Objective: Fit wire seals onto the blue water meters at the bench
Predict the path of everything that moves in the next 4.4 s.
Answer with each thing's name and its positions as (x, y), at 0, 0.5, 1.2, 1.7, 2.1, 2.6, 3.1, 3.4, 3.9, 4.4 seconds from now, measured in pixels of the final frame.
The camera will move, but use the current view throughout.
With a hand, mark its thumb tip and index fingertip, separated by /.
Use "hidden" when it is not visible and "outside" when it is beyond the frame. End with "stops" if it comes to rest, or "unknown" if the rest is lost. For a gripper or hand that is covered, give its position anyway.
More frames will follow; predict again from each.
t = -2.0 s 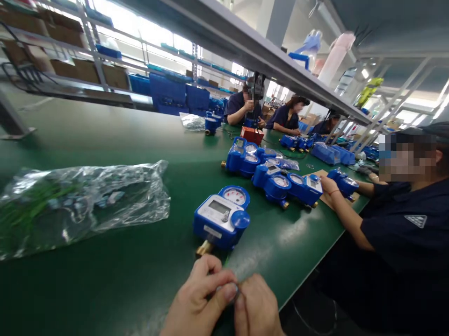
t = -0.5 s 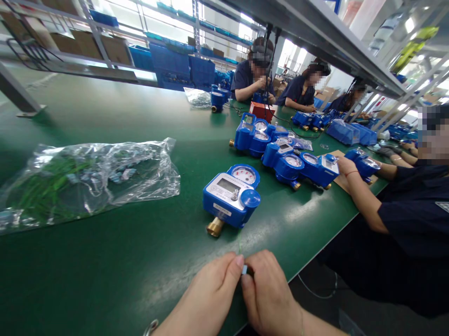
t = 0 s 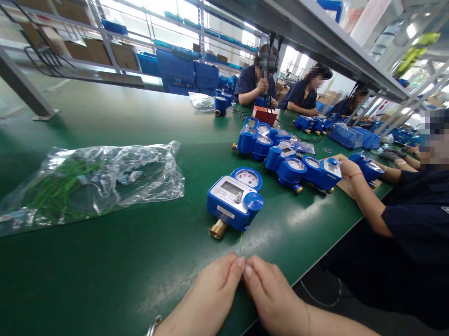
blue water meter: (234, 201) (234, 201) (234, 201) (242, 212) (223, 198) (214, 194) (209, 195) (210, 196) (207, 197) (206, 198)
pale blue seal with green wire: (243, 266) (241, 264) (242, 255) (241, 254) (229, 244) (220, 240) (218, 242) (215, 242) (218, 237) (217, 240)
left hand: (243, 258)/(244, 279) (244, 253)/(243, 276) (243, 247)/(244, 266) (246, 242)/(248, 261) (232, 237)/(231, 251) (221, 233)/(218, 250) (215, 238)/(214, 257) (215, 233)/(209, 255) (219, 230)/(223, 244) (216, 228)/(214, 245)
right hand: (247, 271)/(242, 285) (245, 265)/(240, 280) (245, 261)/(243, 272) (246, 260)/(245, 265) (232, 242)/(234, 257) (228, 247)/(226, 242) (223, 252)/(222, 244) (222, 256)/(223, 252) (221, 242)/(221, 257) (224, 242)/(222, 242)

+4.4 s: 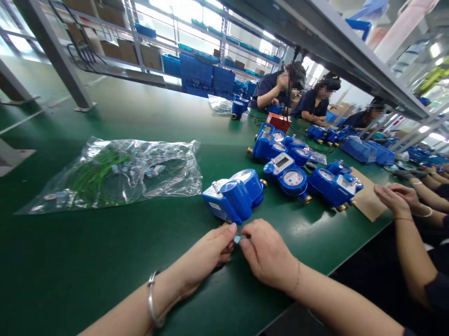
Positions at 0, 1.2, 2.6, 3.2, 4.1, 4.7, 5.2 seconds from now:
pale blue seal with green wire: (237, 239) (238, 232) (233, 238) (233, 240) (235, 235) (236, 233) (234, 226)
left hand: (238, 227)/(234, 243) (240, 232)/(231, 251) (237, 234)/(230, 251) (236, 227)/(232, 247) (238, 225)/(233, 245) (238, 220)/(235, 242) (208, 206)/(213, 219)
right hand: (244, 242)/(241, 242) (236, 227)/(239, 231) (238, 225)/(236, 221) (238, 246)/(236, 240) (239, 233)/(239, 245) (239, 230)/(240, 243) (252, 220)/(249, 222)

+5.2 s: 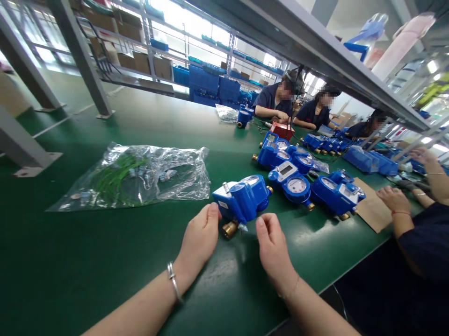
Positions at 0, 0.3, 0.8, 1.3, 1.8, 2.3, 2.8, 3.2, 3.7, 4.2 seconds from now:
blue water meter: (242, 200) (242, 201) (264, 208) (265, 208) (275, 211) stops
pale blue seal with green wire: hidden hidden hidden hidden hidden hidden (179, 209) (196, 198) (205, 205) (220, 210)
clear plastic bag of wire seals: (140, 177) (140, 177) (140, 177) (156, 177) (159, 194) (147, 195) (118, 189) (120, 185) stops
left hand: (221, 207)/(223, 221) (220, 213)/(218, 201) (210, 210)/(215, 199) (133, 127)/(131, 136) (125, 157)/(117, 158) (162, 177)/(168, 172) (140, 162)/(135, 152) (224, 233)/(228, 226) (192, 201)/(194, 203) (197, 207)/(197, 202)
right hand: (260, 222)/(258, 224) (249, 217)/(256, 195) (269, 226)/(279, 205) (277, 225)/(293, 208) (265, 250)/(265, 241) (176, 202)/(172, 196) (223, 237)/(212, 227) (237, 233)/(229, 222) (232, 235)/(232, 220) (250, 238)/(250, 219)

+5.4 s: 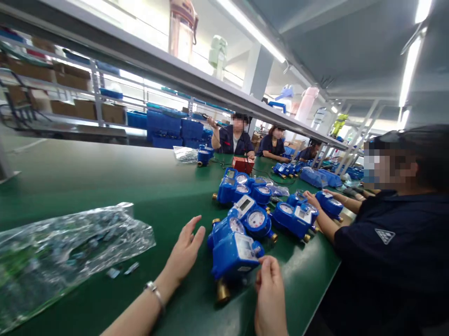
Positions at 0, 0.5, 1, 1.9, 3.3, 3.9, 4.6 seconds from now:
blue water meter: (233, 250) (216, 260) stops
pale blue seal with green wire: hidden hidden (261, 303) (259, 277) (263, 318) (254, 320) (251, 329)
left hand: (202, 230)/(202, 220) (198, 277)/(187, 252) (228, 299)/(228, 295) (231, 297)/(238, 303) outside outside outside
right hand: (269, 265)/(258, 263) (259, 243)/(248, 244) (263, 260)/(260, 262) (255, 266)/(254, 272) outside/(267, 307) (262, 321)/(255, 311) outside/(252, 318)

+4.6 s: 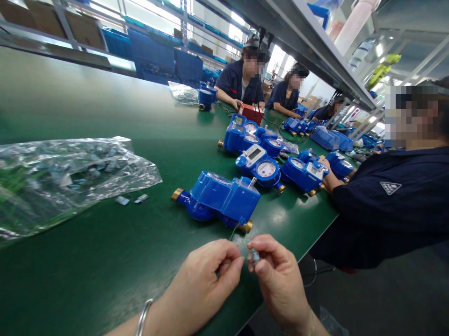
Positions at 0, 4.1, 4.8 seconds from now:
pale blue seal with green wire: (255, 256) hidden (238, 251)

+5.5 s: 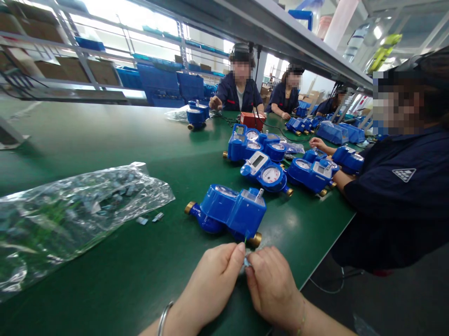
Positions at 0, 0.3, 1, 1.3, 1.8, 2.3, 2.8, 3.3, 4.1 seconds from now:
blue water meter: (229, 212) (229, 212) (229, 212) (229, 212) (229, 212) (229, 212) (230, 219) (228, 229) (221, 243)
pale blue seal with green wire: (247, 261) (248, 259) (241, 254) (242, 252) (242, 250) (242, 245) (238, 248) (190, 257) (165, 270)
left hand: (245, 245)/(241, 272) (246, 247)/(240, 270) (243, 239)/(236, 264) (243, 239)/(243, 259) (242, 236)/(240, 259) (238, 230)/(233, 258) (213, 229)/(205, 204) (202, 216)/(196, 190) (185, 218)/(214, 209)
right hand: (251, 271)/(245, 267) (251, 257)/(245, 275) (246, 263)/(241, 260) (248, 251)/(242, 268) (245, 251)/(240, 264) (249, 249)/(246, 262) (276, 207)/(264, 199) (267, 219)/(265, 197) (264, 229)/(263, 194)

